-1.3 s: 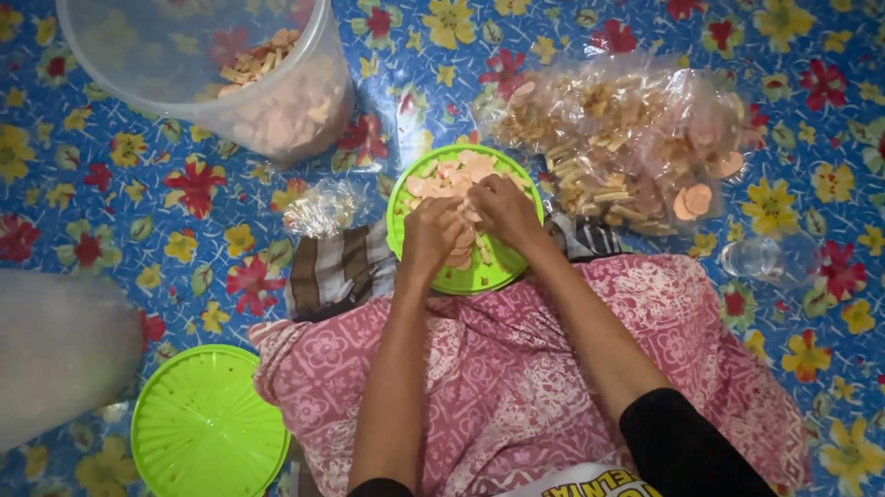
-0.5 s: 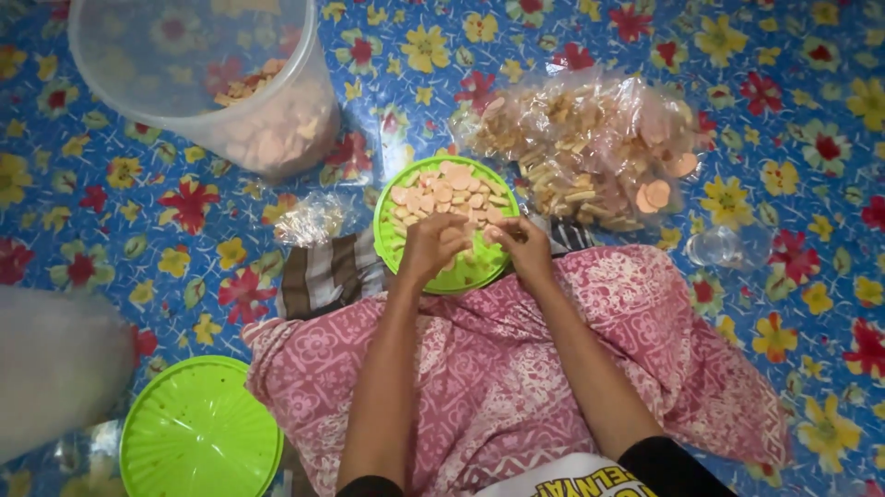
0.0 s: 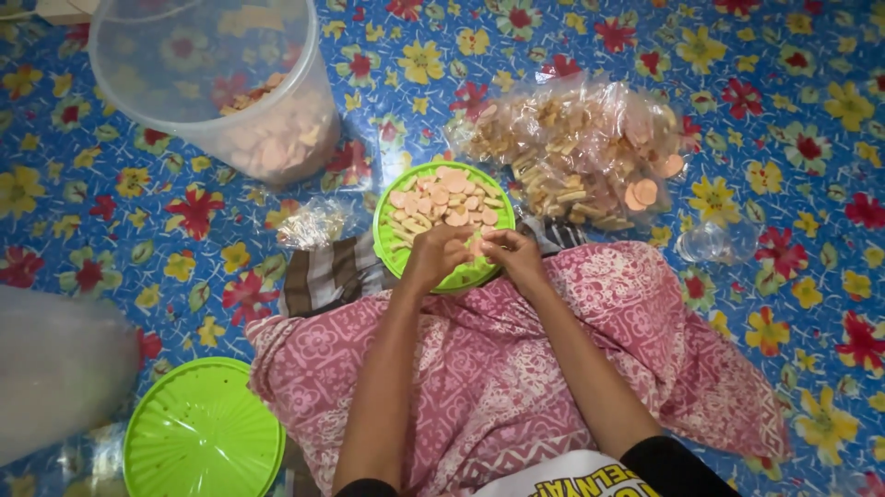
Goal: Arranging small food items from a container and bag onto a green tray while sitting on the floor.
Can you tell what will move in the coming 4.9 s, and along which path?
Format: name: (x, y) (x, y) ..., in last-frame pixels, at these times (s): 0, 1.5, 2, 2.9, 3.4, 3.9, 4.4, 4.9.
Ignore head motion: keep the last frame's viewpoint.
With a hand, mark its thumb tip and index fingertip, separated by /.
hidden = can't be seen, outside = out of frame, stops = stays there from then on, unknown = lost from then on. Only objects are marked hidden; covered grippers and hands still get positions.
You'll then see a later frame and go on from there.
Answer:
left hand: (471, 262)/(472, 231) (464, 240)/(467, 220) (466, 237)/(465, 217) (472, 259)/(473, 223) (465, 238)/(464, 204) (468, 230)/(466, 228) (464, 234)/(464, 231) (462, 242)/(461, 240)
right hand: (482, 248)/(487, 236) (502, 225)/(498, 208) (488, 229)/(488, 219) (482, 246)/(486, 232) (478, 246)/(484, 231) (470, 244)/(475, 230) (468, 249)/(472, 237) (476, 249)/(471, 245)

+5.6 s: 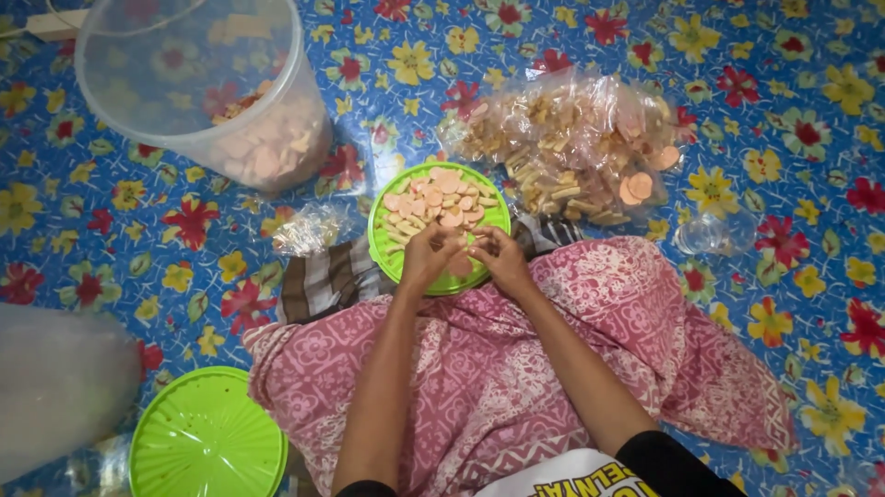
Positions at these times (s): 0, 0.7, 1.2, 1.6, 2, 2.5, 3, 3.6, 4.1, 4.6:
small clear bag of crackers: (460, 257) (452, 254) (566, 184) (634, 178) (640, 193) stops
bunch of empty clear plastic bags: (310, 229) (310, 229) (310, 229) (310, 229) (310, 229) (315, 223) (329, 226) (328, 223) (355, 190) (469, 249)
left hand: (461, 245)/(456, 234) (460, 234)/(454, 236) (430, 203)/(429, 196) (401, 199)/(399, 191) (316, 212)/(309, 200) (298, 231)/(294, 224) (321, 246)/(298, 220) (318, 239)/(287, 209) (341, 190)/(329, 178) (456, 243)/(451, 227)
right hand: (468, 253)/(472, 234) (467, 243)/(470, 239) (565, 195)/(573, 187) (632, 183)/(651, 167) (483, 253)/(484, 239) (481, 247)/(480, 237) (479, 251)/(478, 243) (477, 252)/(474, 243) (475, 248)/(474, 239) (481, 271)/(472, 260)

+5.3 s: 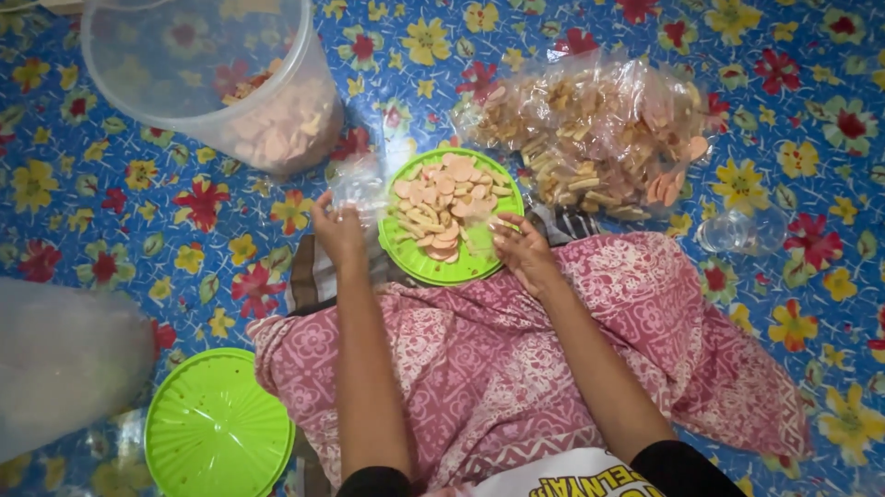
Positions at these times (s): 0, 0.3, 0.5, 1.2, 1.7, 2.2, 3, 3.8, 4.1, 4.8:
bunch of empty clear plastic bags: (357, 191) (351, 202) stops
small clear plastic bag: (480, 231) (476, 236) (469, 243) (466, 218) (454, 225) (474, 251) (481, 237) (471, 234) (468, 237) (460, 232)
left hand: (348, 208)/(327, 192) (384, 192)/(366, 179) (463, 229)/(448, 193) (453, 216)/(441, 200) (455, 224)/(419, 190) (475, 250)/(468, 243) (480, 242)/(474, 242) (462, 222)/(466, 207) (463, 228)/(469, 215) (452, 232)/(444, 214)
right hand: (497, 239)/(502, 214) (489, 244)/(492, 216) (484, 243)/(485, 218) (493, 234)/(493, 230) (494, 236)/(493, 230) (487, 253)/(486, 250) (490, 246)/(494, 239) (488, 242)/(488, 230) (486, 253)/(481, 242) (492, 249)/(488, 233)

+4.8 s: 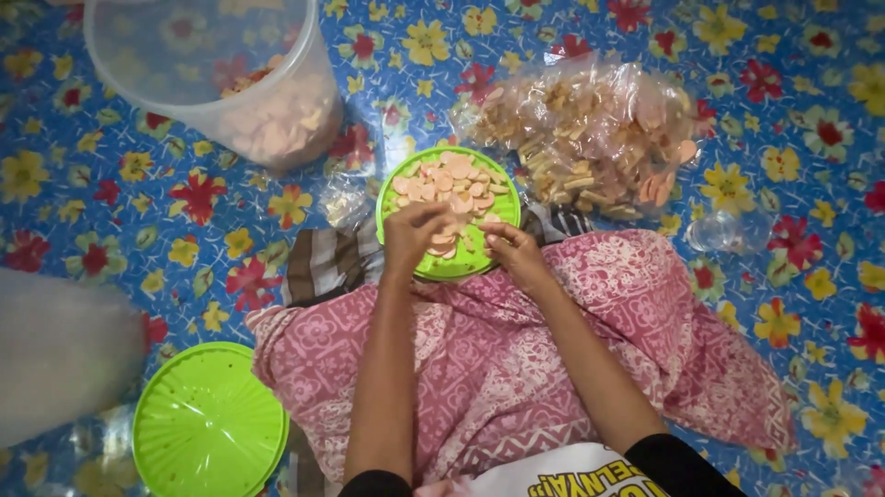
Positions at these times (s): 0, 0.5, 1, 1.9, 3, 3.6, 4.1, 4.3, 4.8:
small clear plastic bag: (458, 224) (429, 197) (444, 208) (470, 225) (475, 227) (475, 214) (442, 196) (438, 198) (440, 203)
left hand: (450, 224)/(443, 206) (427, 198)/(412, 184) (440, 200)/(428, 181) (467, 237)/(465, 210) (479, 244)/(477, 204) (469, 223)/(475, 198) (433, 200)/(432, 178) (428, 202)/(421, 179) (429, 208)/(425, 183)
right hand: (488, 242)/(484, 227) (467, 235)/(463, 223) (461, 224)/(464, 212) (485, 234)/(487, 220) (479, 229)/(485, 222) (494, 213)/(497, 212) (465, 230)/(467, 221) (446, 246)/(445, 226) (455, 237)/(458, 229)

